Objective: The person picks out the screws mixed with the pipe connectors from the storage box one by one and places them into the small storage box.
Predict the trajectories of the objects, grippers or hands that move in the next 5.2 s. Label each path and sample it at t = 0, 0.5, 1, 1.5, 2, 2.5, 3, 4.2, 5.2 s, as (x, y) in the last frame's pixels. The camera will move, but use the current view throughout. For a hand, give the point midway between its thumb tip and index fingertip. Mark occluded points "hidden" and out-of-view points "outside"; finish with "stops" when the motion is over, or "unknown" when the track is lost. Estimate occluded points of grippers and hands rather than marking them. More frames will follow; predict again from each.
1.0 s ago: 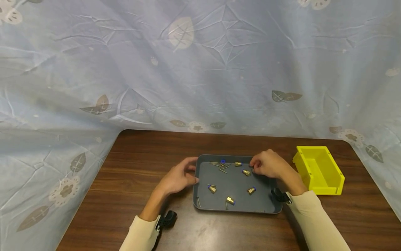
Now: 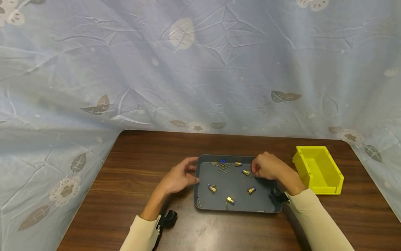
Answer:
thin brass screw: (253, 174) (251, 177) (254, 173) (261, 169) (273, 165) (285, 159) (299, 158) (309, 160) hidden
right hand: (246, 172) (247, 174) (250, 172) (255, 169) (266, 165) (278, 160) (292, 156) (303, 156) (299, 151)

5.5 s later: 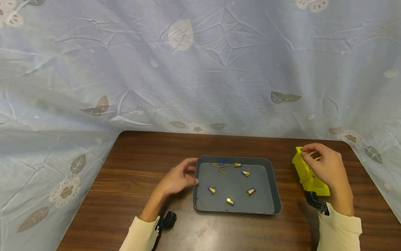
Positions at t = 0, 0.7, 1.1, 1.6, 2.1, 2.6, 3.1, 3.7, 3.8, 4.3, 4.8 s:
right hand: (292, 150) (274, 154) (262, 158) (253, 161) (247, 165) (243, 168) (240, 170) (237, 174) (236, 175) (234, 177) (226, 180)

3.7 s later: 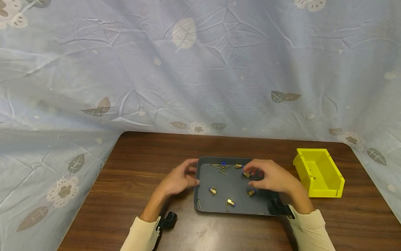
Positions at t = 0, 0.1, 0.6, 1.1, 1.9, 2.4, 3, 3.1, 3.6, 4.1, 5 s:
thin brass screw: (227, 208) (227, 208) (227, 208) (227, 208) (227, 208) (227, 208) (224, 204) (220, 204) (219, 196) (225, 187) (241, 175)
right hand: (238, 175) (238, 176) (235, 177) (228, 181) (218, 198) (220, 199) (219, 198) (218, 198) (218, 191) (223, 184) (238, 174)

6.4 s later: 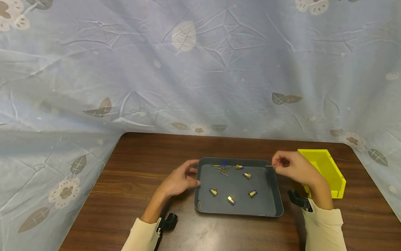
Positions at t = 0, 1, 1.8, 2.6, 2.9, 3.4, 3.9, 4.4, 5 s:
thin brass screw: (269, 166) (296, 161) (314, 161) (313, 162) hidden hidden hidden hidden hidden
right hand: (264, 166) (289, 161) (306, 158) (306, 159) (302, 156) (283, 155) (268, 155) (254, 155) (244, 157)

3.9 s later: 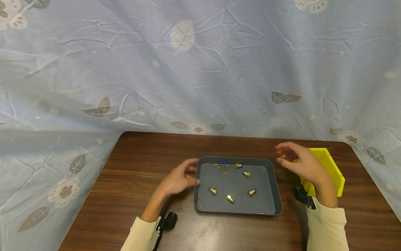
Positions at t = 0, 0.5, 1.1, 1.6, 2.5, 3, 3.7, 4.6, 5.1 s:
thin brass screw: (225, 169) (225, 169) (225, 169) (225, 169) (225, 169) (225, 169) (227, 174) (235, 168) (240, 166)
right hand: (267, 153) (254, 154) (243, 156) (230, 157) (221, 169) (224, 167) (226, 172) (232, 169) (238, 167)

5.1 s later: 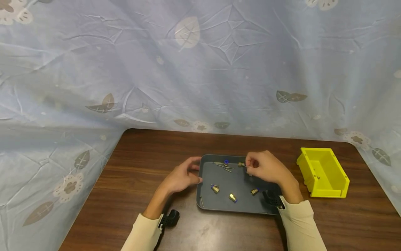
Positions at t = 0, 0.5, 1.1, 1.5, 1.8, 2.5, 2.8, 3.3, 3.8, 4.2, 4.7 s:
thin brass screw: (243, 165) (253, 163) (260, 161) (267, 160) (274, 158) (290, 156) (295, 156) (302, 157) (306, 158) (316, 160) (316, 160)
right hand: (241, 166) (249, 163) (256, 162) (263, 161) (269, 160) (283, 157) (288, 158) (294, 157) (299, 158) (308, 157) (310, 156)

